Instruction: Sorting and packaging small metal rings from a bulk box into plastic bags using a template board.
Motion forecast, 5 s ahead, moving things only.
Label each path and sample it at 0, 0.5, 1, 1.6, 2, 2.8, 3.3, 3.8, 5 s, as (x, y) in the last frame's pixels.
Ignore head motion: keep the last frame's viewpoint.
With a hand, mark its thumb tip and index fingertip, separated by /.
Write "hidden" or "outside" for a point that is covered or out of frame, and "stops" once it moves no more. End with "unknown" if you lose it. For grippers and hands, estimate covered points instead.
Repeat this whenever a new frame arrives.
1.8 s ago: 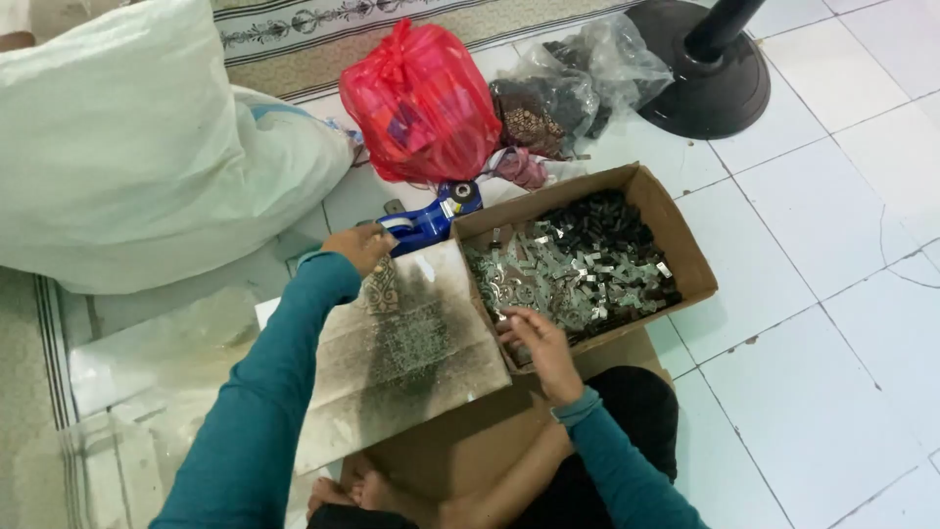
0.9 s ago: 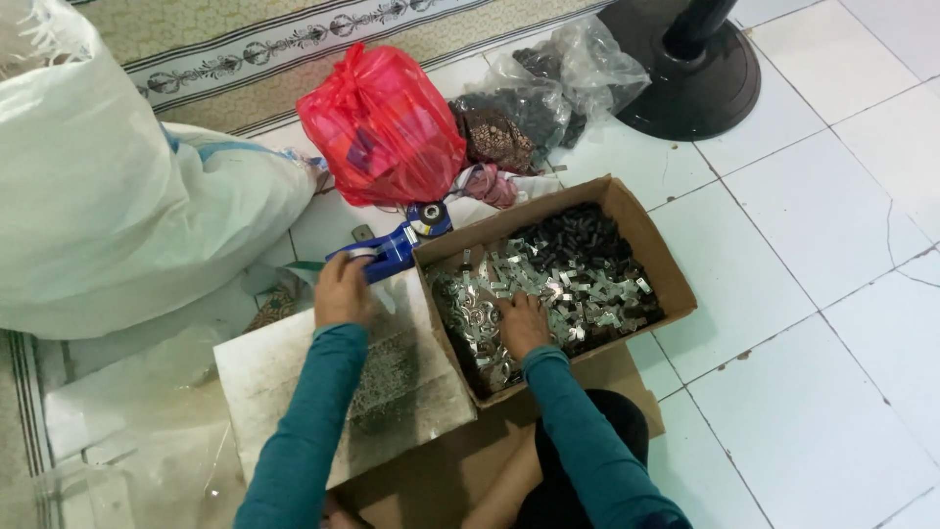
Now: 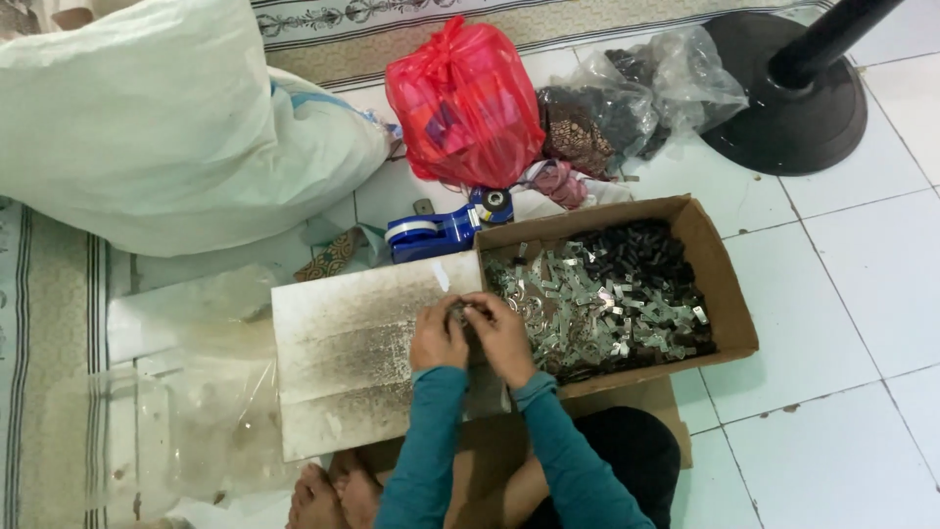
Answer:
silver metal ring: (457, 313) (393, 308) stops
silver metal ring: hidden (513, 306) (539, 309) (446, 317) (399, 334) stops
silver metal ring: hidden hidden hidden hidden hidden hidden (471, 316) (406, 316) (406, 316)
left hand: (452, 319)/(457, 299) (505, 312)/(513, 292) (517, 321)/(518, 307) (438, 321)/(437, 310) (403, 332)/(401, 313) (521, 326)/(520, 310) (463, 323)/(464, 302) (475, 330)/(481, 313) (415, 340)/(408, 324)
right hand: (467, 315)/(462, 300) (523, 292)/(516, 283) (538, 313)/(537, 303) (453, 319)/(454, 307) (442, 311)/(434, 300) (536, 305)/(536, 295) (477, 316)/(474, 306) (506, 295)/(497, 287) (422, 332)/(423, 319)

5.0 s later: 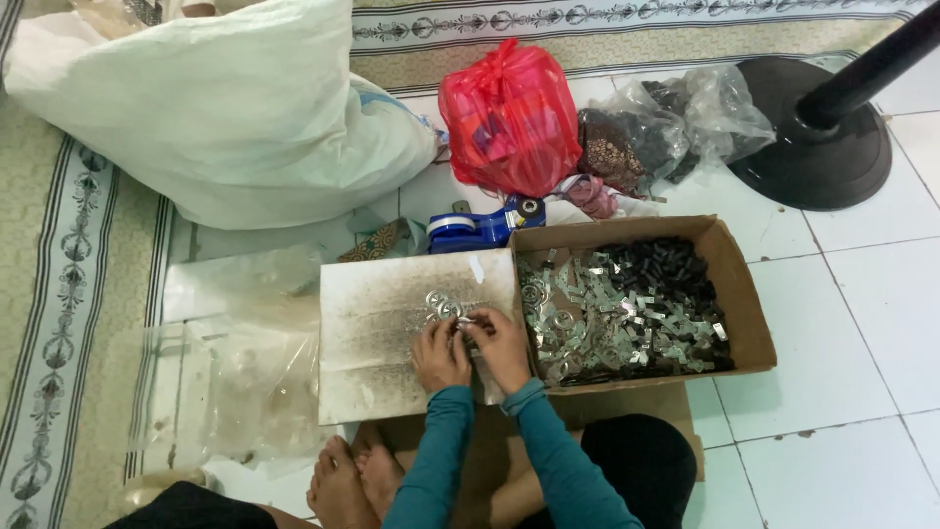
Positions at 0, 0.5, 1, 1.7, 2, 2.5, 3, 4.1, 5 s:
silver metal ring: hidden hidden (562, 318) (466, 303) stops
silver metal ring: hidden hidden hidden hidden hidden (551, 342) (564, 336) (473, 315) (448, 333)
left hand: (458, 333)/(453, 317) (563, 347)/(573, 315) (556, 328)/(565, 305) (472, 318)/(474, 295) (543, 349)/(555, 319) (540, 347)/(552, 321) (535, 348)/(549, 321) (466, 325)/(462, 310) (555, 342)/(555, 342)
right hand: (466, 326)/(468, 313) (581, 315)/(577, 304) (570, 320)/(566, 309) (505, 300)/(502, 287) (551, 343)/(552, 320) (554, 361)/(550, 324) (557, 351)/(561, 331) (473, 319)/(472, 305) (563, 343)/(557, 334)

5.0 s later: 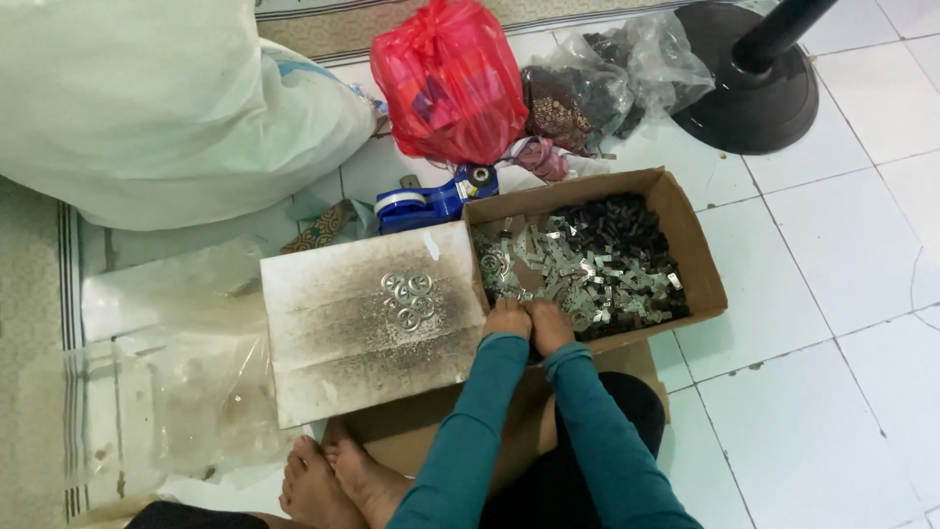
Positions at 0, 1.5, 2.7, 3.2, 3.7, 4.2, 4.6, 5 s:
silver metal ring: hidden hidden hidden (528, 298) (500, 299) (384, 320) stops
left hand: (516, 315)/(516, 315) (522, 315)/(524, 295) (434, 307)/(439, 280) (518, 330)/(519, 292) (493, 302)/(503, 282) (434, 309)/(442, 292) (511, 335)/(510, 334) (514, 333)/(519, 312)
right hand: (522, 317)/(516, 308) (517, 309)/(511, 292) (474, 289)/(470, 277) (535, 304)/(530, 293) (503, 302)/(507, 294) (466, 295)/(463, 285) (515, 325)/(509, 316) (532, 326)/(525, 310)

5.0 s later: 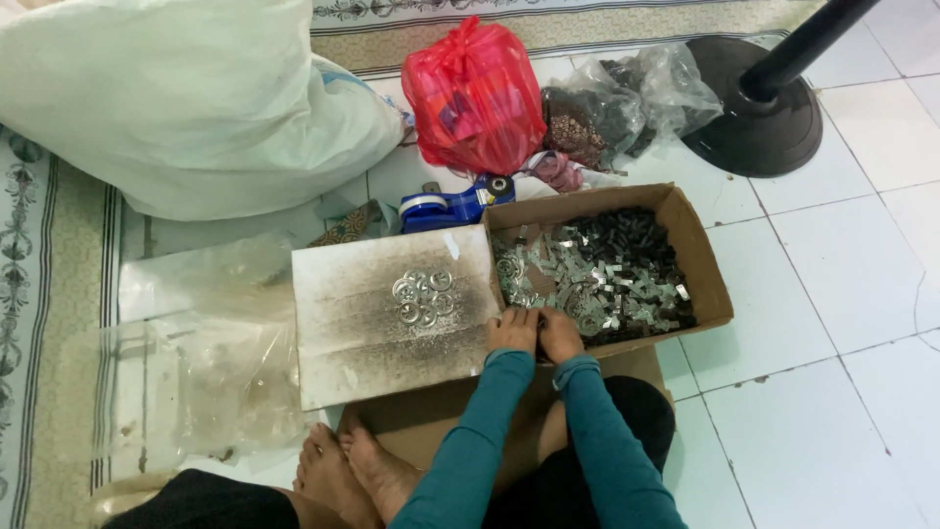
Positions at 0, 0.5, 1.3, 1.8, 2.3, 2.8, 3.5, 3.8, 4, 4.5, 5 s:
silver metal ring: hidden hidden (544, 311) (453, 291) (427, 296) stops
small clear plastic bag: hidden hidden hidden hidden hidden hidden hidden hidden (296, 379) (264, 395) (266, 347)
left hand: (528, 334)/(533, 314) (522, 348)/(532, 294) (529, 308)/(525, 301) (441, 294)/(436, 288) (531, 322)/(538, 307) (534, 334)/(539, 319) (291, 304)/(302, 283) (246, 376)/(238, 357) (274, 366)/(255, 348) (249, 377)/(258, 357) (198, 329)/(203, 319)
right hand: (545, 326)/(539, 312) (536, 323)/(535, 319) (553, 307)/(555, 303) (455, 285)/(458, 274) (534, 316)/(530, 310) (539, 314)/(529, 308) (434, 294)/(430, 285) (356, 316)/(351, 312) (303, 349)/(292, 347) (254, 375)/(235, 343) (326, 326)/(323, 326)

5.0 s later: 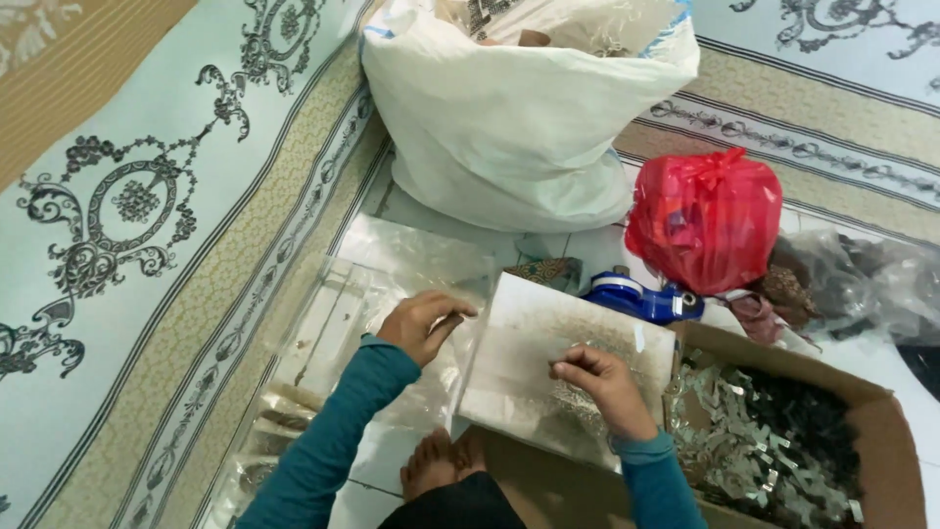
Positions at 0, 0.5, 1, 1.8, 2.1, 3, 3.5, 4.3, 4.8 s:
silver metal ring: (605, 375) (605, 375) (605, 375) (642, 368) (626, 367) hidden hidden hidden hidden
small clear plastic bag: (507, 360) (568, 389) (618, 375) (536, 375) (578, 371) (595, 343) (569, 372) (590, 359) (532, 355)
left hand: (463, 316)/(472, 311) (576, 359)/(583, 332) (601, 344)/(610, 351) (567, 368)/(585, 363) (563, 351)/(583, 335) (566, 291)/(603, 287) (565, 346)/(594, 340) (571, 315)/(588, 308) (570, 370)/(587, 360)
right hand: (555, 367)/(552, 365) (565, 373)/(571, 372) (635, 351)/(640, 343) (651, 376)/(658, 365) (637, 366)/(635, 353) (549, 394)/(556, 379) (577, 400)/(583, 377) (635, 380)/(637, 367) (603, 406)/(620, 386)

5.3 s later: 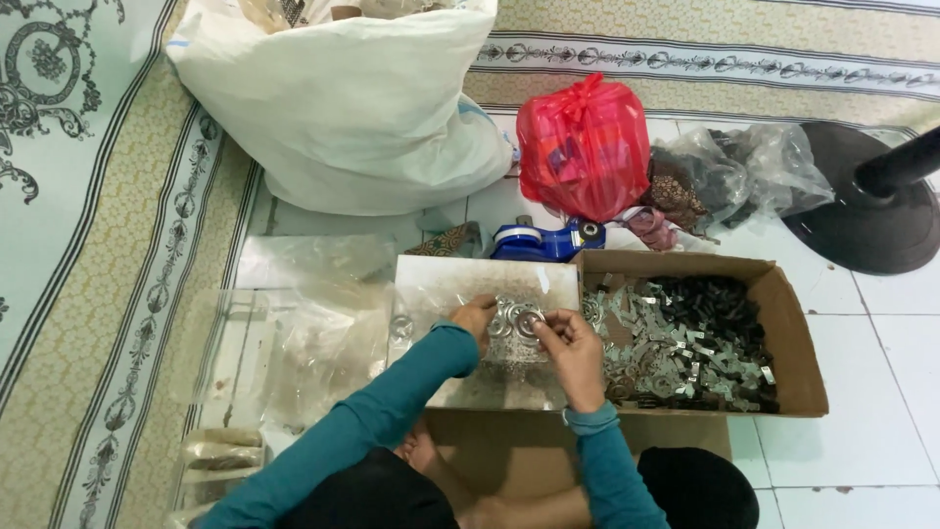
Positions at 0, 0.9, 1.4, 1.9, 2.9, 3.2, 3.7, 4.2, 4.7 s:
small clear plastic bag: (438, 323) (476, 325) (506, 324) (468, 317) (461, 302) (475, 321) (483, 309) (489, 321) (482, 307)
left hand: (490, 329)/(501, 306) (464, 305)/(479, 281) (487, 312)/(495, 290) (444, 304)/(457, 264) (431, 279)/(445, 237) (463, 304)/(471, 276) (453, 286)/(460, 252) (477, 315)/(486, 281) (455, 290)/(461, 258)
right hand: (536, 327)/(542, 316) (529, 327)/(536, 314) (535, 299)/(536, 293) (526, 320)/(534, 315) (533, 316)/(543, 300) (549, 303)/(550, 294) (530, 280)/(528, 269) (537, 306)/(540, 296) (522, 275)/(517, 264)

